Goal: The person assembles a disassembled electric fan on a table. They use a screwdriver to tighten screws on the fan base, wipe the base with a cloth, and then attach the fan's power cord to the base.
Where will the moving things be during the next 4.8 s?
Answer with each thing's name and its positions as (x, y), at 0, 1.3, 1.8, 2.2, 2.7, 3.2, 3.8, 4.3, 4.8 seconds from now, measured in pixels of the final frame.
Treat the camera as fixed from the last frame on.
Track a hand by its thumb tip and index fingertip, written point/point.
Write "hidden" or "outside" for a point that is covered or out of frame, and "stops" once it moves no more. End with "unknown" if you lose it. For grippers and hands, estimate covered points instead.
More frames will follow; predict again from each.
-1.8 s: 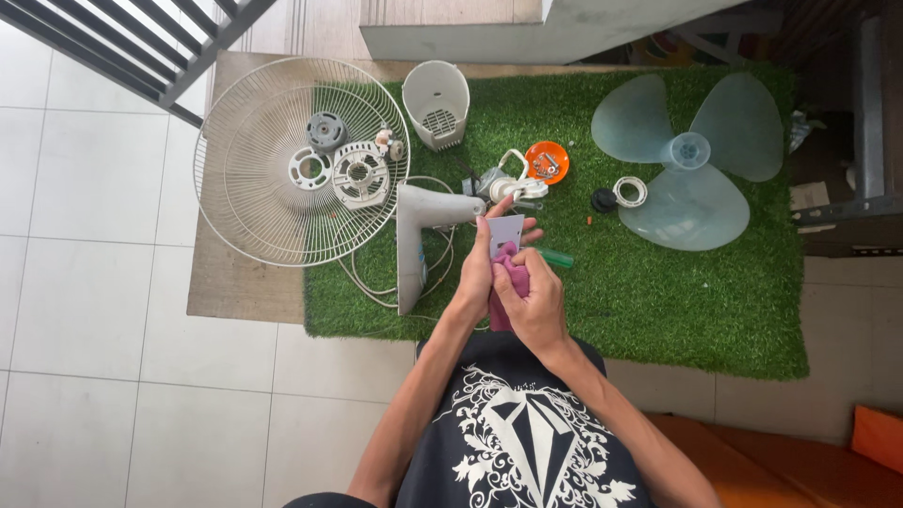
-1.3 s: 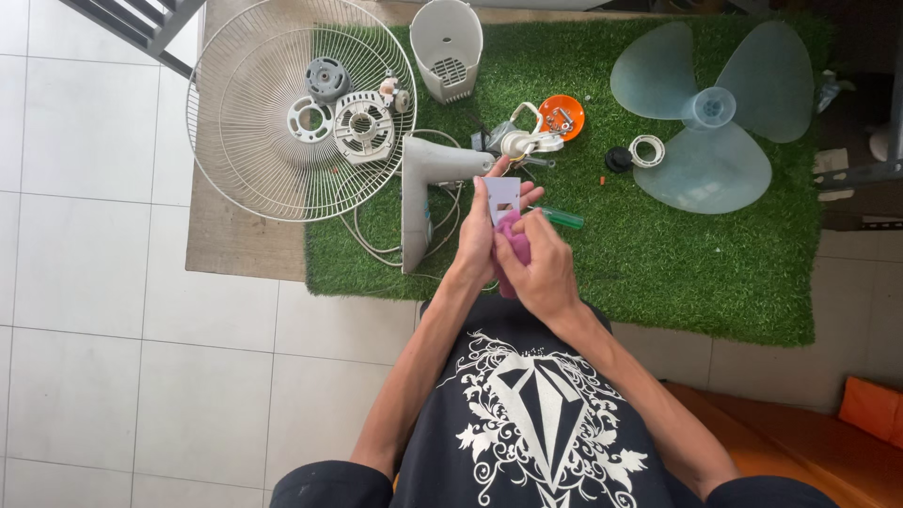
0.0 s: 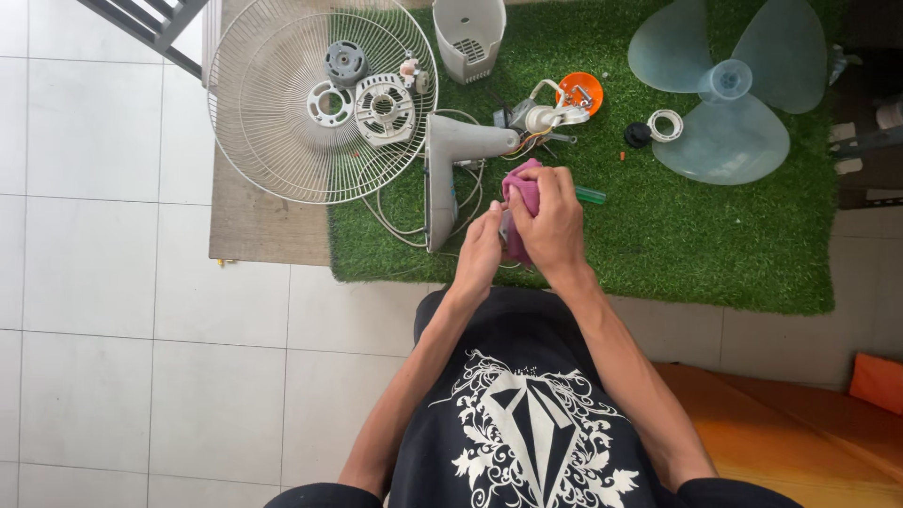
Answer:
purple cloth: (521, 205) (598, 197) stops
small white slotted cover plate: (505, 226) (480, 204) (488, 197) (491, 209) (522, 222) (566, 209) (557, 145) (551, 153) (551, 150)
fan base with motor and cord: (446, 167) (446, 167) (438, 165) (437, 179) (462, 210) (497, 213) (545, 206) (546, 198) (547, 192)
left hand: (494, 205)/(519, 215) (452, 182)/(476, 179) (435, 186)/(420, 176) (416, 178)/(426, 173) (469, 199)/(453, 179) (494, 196)/(490, 168) (534, 187)/(520, 150) stops
right hand: (508, 195)/(521, 182) (560, 218)/(586, 201) (500, 201)/(497, 201) (508, 205)/(500, 211) (527, 207)/(523, 204) (581, 204)/(573, 191) (570, 137)/(575, 109) (568, 139)/(574, 130) (571, 136)/(579, 128)

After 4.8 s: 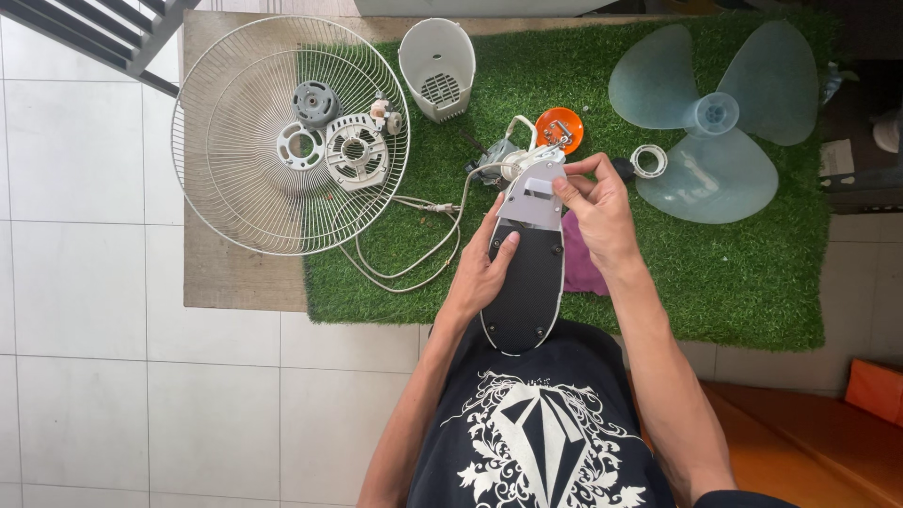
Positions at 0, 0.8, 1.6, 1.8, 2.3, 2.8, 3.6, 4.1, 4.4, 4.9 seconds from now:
small white slotted cover plate: (535, 195) (534, 199) (532, 200) (535, 199) (527, 214) stops
left hand: (517, 235)/(502, 193) (513, 238)/(503, 205) (515, 239)/(501, 205) (518, 242)/(495, 201) (516, 240)/(500, 206) (514, 238)/(502, 209) (507, 234)/(499, 214) (505, 225)/(491, 199) (516, 217)/(503, 181) (517, 219)/(504, 182)
right hand: (555, 181)/(563, 172) (551, 183)/(561, 180) (527, 186)/(529, 172) (531, 181)/(534, 166) (518, 198)/(521, 178) (512, 197)/(522, 179) (540, 213)/(548, 177) (539, 213)/(543, 184) stops

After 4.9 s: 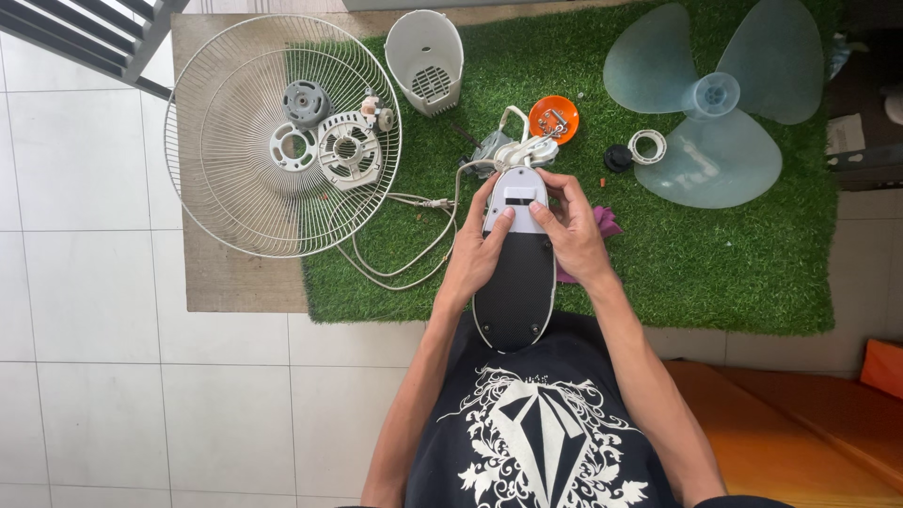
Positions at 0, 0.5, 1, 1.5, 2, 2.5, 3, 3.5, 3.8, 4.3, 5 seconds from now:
small metal screw: hidden hidden hidden hidden (556, 144) (556, 165) (522, 167) stops
right hand: (530, 206)/(534, 176) (560, 179)/(554, 174) (545, 151)/(552, 145) (541, 150)/(545, 141) (546, 142)/(554, 137) (560, 170)/(568, 165) (523, 179)/(533, 162) (518, 178)/(524, 156) (522, 175)/(527, 162) (513, 177)/(522, 160) (513, 183)/(522, 165)

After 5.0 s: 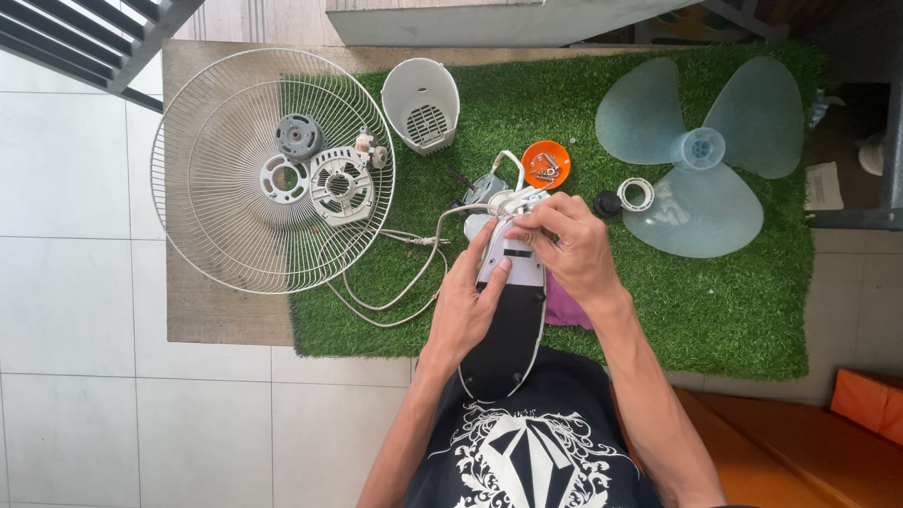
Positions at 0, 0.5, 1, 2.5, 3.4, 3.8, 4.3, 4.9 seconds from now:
right hand: (507, 235)/(518, 217) (528, 234)/(526, 218) (519, 231)/(529, 221) (511, 234)/(538, 219) (518, 226)/(535, 216) (524, 229)/(536, 216) (513, 237)/(540, 213) (531, 230)/(535, 215)

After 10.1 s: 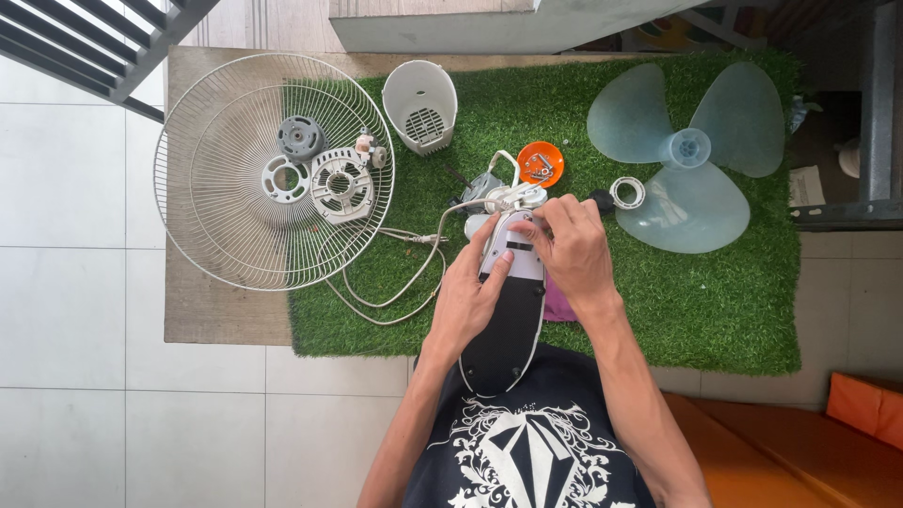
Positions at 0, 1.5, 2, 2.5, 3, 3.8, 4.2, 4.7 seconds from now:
small white slotted cover plate: (516, 247) (520, 250) (519, 246) (517, 246) (513, 248) (499, 269) (497, 269) (532, 268)
fan base with motor and cord: (506, 303) (509, 306) (508, 303) (506, 304) (503, 309) (491, 328) (486, 325) (520, 326)
left hand: (509, 258)/(496, 214) (515, 260)/(501, 216) (513, 254)/(501, 213) (510, 257)/(496, 216) (507, 259)/(493, 216) (488, 272)/(471, 232) (491, 238)/(495, 215) (529, 233)/(539, 218)
right hand: (511, 225)/(535, 214) (514, 212)/(540, 218) (534, 225)/(538, 206) (521, 225)/(537, 219) (515, 224)/(522, 211) (496, 242)/(498, 223) (499, 239)/(504, 232) (533, 240)/(539, 231)

